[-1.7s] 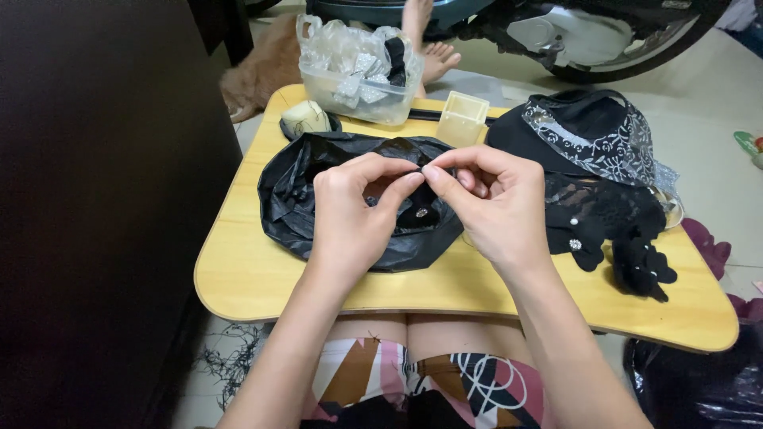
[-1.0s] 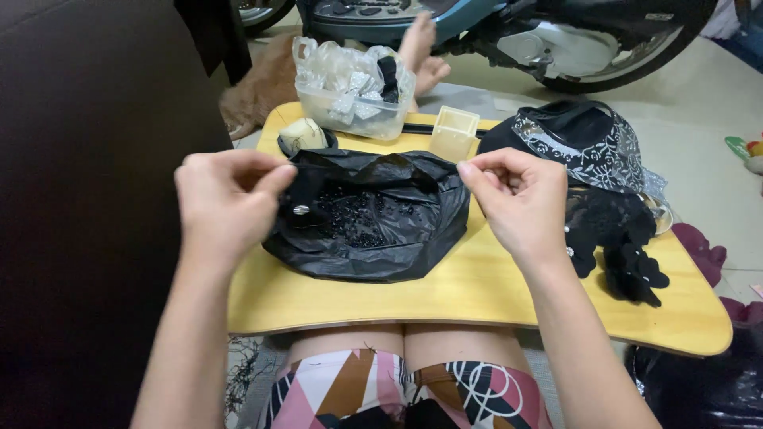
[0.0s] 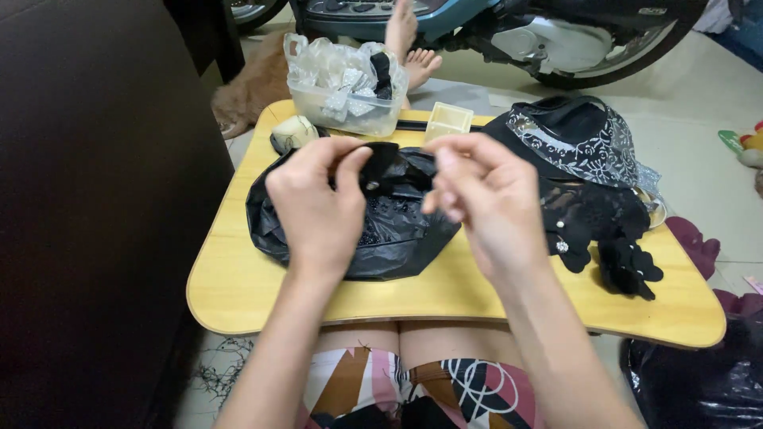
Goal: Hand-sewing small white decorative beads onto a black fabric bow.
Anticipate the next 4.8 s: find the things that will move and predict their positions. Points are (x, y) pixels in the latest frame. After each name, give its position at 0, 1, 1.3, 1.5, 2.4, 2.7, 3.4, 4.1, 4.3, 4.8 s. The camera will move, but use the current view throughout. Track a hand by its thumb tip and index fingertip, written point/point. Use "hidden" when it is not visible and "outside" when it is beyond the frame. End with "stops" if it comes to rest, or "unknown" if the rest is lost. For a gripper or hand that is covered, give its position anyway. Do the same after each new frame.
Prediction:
black fabric bow with rhinestone: (377, 179) (401, 184) (401, 189) (397, 193) (321, 208) (350, 227) (377, 242) (386, 237) stops
sewing needle with black thread: hidden (406, 168) (406, 167) (402, 171) (440, 171) (451, 172) (406, 205) stops
left hand: (357, 154)/(359, 149) (391, 153)/(399, 159) (399, 158)/(404, 164) (395, 159)/(400, 165) (320, 178)/(323, 168) (357, 199)/(360, 195) (400, 222)/(403, 204) (393, 210)/(392, 197) (394, 209)/(395, 199) (398, 207)/(400, 203)
right hand: (443, 156)/(427, 146) (416, 177)/(402, 172) (416, 181)/(402, 176) (410, 184)/(400, 178) (605, 130)/(589, 141) (463, 175)/(458, 170) (408, 211)/(417, 223) (411, 208)/(417, 221) (412, 210)/(418, 222) (418, 207)/(415, 217)

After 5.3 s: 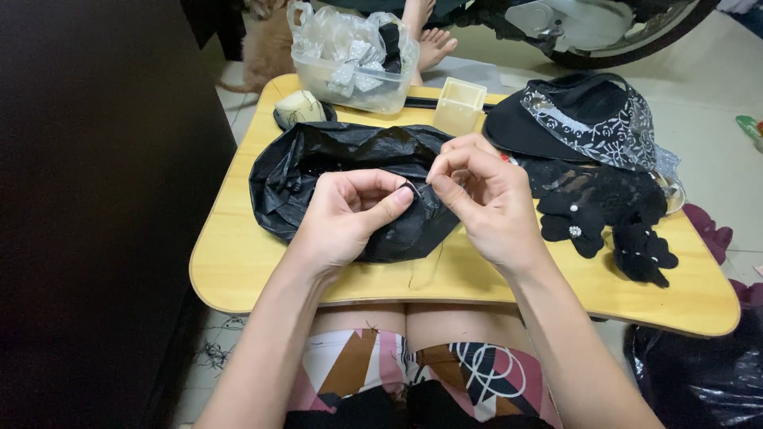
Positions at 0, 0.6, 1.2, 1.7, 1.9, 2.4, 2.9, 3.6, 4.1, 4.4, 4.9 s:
black fabric bow with rhinestone: (391, 226) (391, 228) (390, 230) (391, 230) (390, 229) (386, 223) (343, 220) (331, 234) (350, 246) stops
sewing needle with black thread: (422, 187) (421, 192) (422, 195) (422, 192) (419, 189) (410, 181) (439, 167) (473, 150) (392, 200) (392, 205) (393, 206)
left hand: (409, 194)/(412, 192) (409, 197)/(410, 194) (413, 197)/(415, 194) (411, 200)/(415, 193) (412, 200)/(416, 195) (401, 192)/(404, 188) (353, 201)/(347, 203) (349, 203)/(356, 201) (376, 215)/(378, 220) stops
right hand: (429, 177)/(426, 179) (430, 179)/(426, 185) (423, 187)/(424, 191) (419, 187)/(421, 188) (416, 188)/(418, 184) (414, 192)/(418, 171) (524, 130)/(530, 129) (474, 151)/(471, 146) (405, 186)/(399, 190) (403, 186)/(396, 194) (404, 189)/(398, 199)

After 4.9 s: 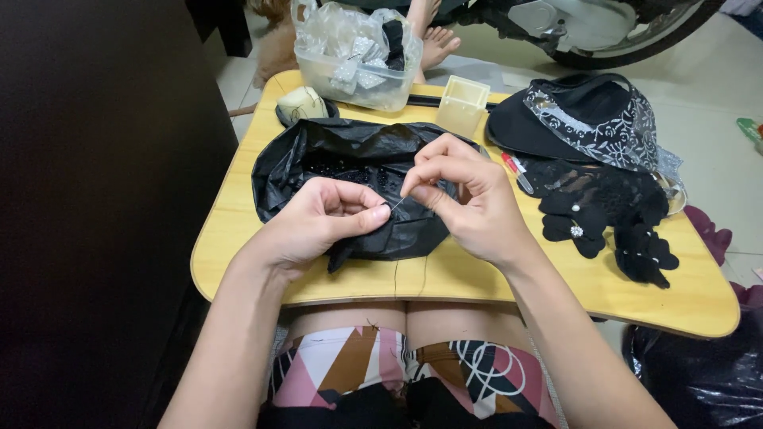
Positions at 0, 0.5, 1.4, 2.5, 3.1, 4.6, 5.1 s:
black fabric bow with rhinestone: (354, 243) (353, 245) (362, 219) (399, 228) (349, 204) (406, 205) (411, 206)
sewing needle with black thread: (398, 203) (400, 211) (388, 192) (399, 179) hidden (418, 185) (423, 174)
left hand: (383, 215)/(384, 221) (387, 218)/(389, 225) (379, 183)/(383, 187) (389, 189)/(388, 181) (339, 161)/(340, 158) (403, 171)/(409, 177) (406, 172)/(410, 175)
right hand: (410, 186)/(404, 195) (404, 197)/(403, 205) (400, 183)/(392, 160) (400, 184)/(403, 179) (584, 123)/(572, 131) (416, 192)/(410, 202) (438, 180)/(440, 205)

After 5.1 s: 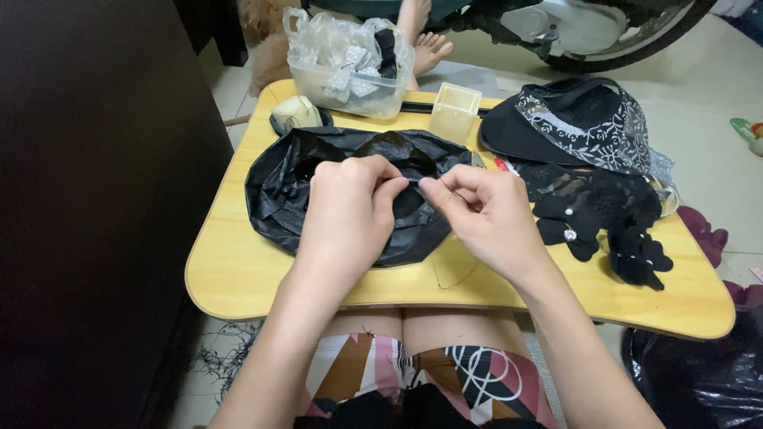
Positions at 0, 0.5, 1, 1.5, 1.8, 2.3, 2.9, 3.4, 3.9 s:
black fabric bow with rhinestone: (403, 212) (401, 221) (420, 222) (417, 219) (422, 223) (400, 215) (377, 216) (379, 219) (348, 212)
sewing needle with black thread: (414, 180) (417, 177) (426, 170) (421, 170) (423, 173) (431, 166) (431, 171) (439, 163) (486, 150)
left hand: (397, 178)/(401, 182) (400, 184)/(404, 185) (410, 182)/(413, 181) (403, 178)/(404, 176) (415, 182)/(408, 182) (385, 179)/(388, 172) (367, 179)/(372, 174) (371, 191)/(372, 178) (340, 177)/(337, 173)
right hand: (429, 186)/(431, 210) (426, 180)/(441, 201) (427, 168)/(462, 199) (423, 171)/(452, 199) (422, 174)/(448, 199) (432, 167)/(440, 197) (437, 171)/(441, 203) (446, 160)/(449, 190) (487, 154)/(483, 178)

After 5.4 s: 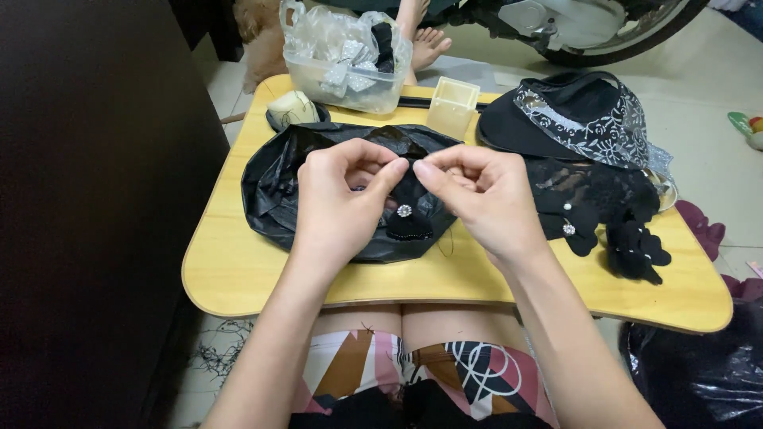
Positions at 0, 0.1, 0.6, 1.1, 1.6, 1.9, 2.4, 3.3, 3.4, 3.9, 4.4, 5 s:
black fabric bow with rhinestone: (405, 209) (412, 209) (411, 208) (270, 209) (232, 235) stops
sewing needle with black thread: (415, 163) (422, 162) (424, 160) (460, 170) (387, 200) (381, 215) (383, 217) (389, 211) (389, 204) (377, 187) stops
left hand: (400, 166)/(398, 163) (405, 170)/(402, 164) (409, 169)/(405, 161) (256, 170)/(264, 169) (324, 187)/(325, 184) (322, 216)/(320, 219) (332, 210)/(328, 206) (329, 201)/(335, 191) (337, 183)/(336, 186) (364, 173)/(353, 171) (363, 175)/(351, 169) (364, 170)/(364, 162)
right hand: (422, 171)/(424, 164) (424, 169)/(426, 167) (424, 167)/(425, 172) (469, 167)/(454, 173) (395, 205)/(390, 200) (394, 223)/(386, 222) (395, 223)/(387, 224) (398, 217)/(389, 215) (398, 211)/(389, 208) (384, 198)/(381, 191) stops

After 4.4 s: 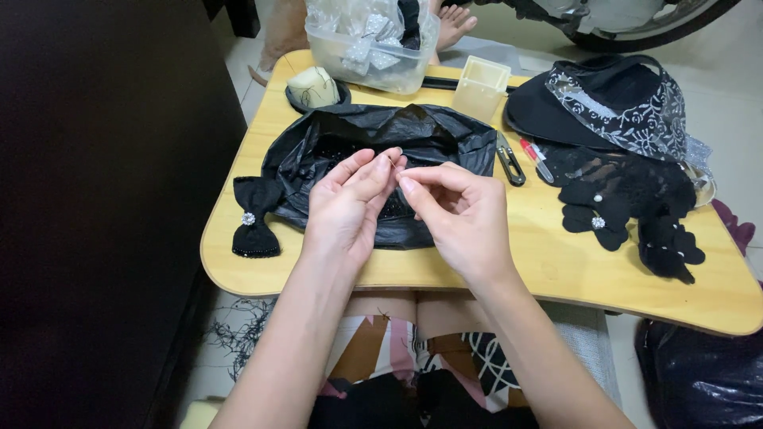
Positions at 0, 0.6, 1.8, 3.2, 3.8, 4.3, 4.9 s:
sewing needle with black thread: (395, 169) (400, 170) (399, 175) (412, 167) (404, 174) stops
left hand: (382, 159)/(369, 152) (384, 153)/(384, 145) (385, 159)/(373, 140) (346, 171)/(342, 167) (358, 183)/(347, 176) (363, 184)/(348, 174) (359, 183)/(356, 170)
right hand: (403, 184)/(398, 173) (406, 182)/(403, 172) (404, 187)/(401, 178) (422, 178)/(417, 168) (414, 185)/(410, 175) stops

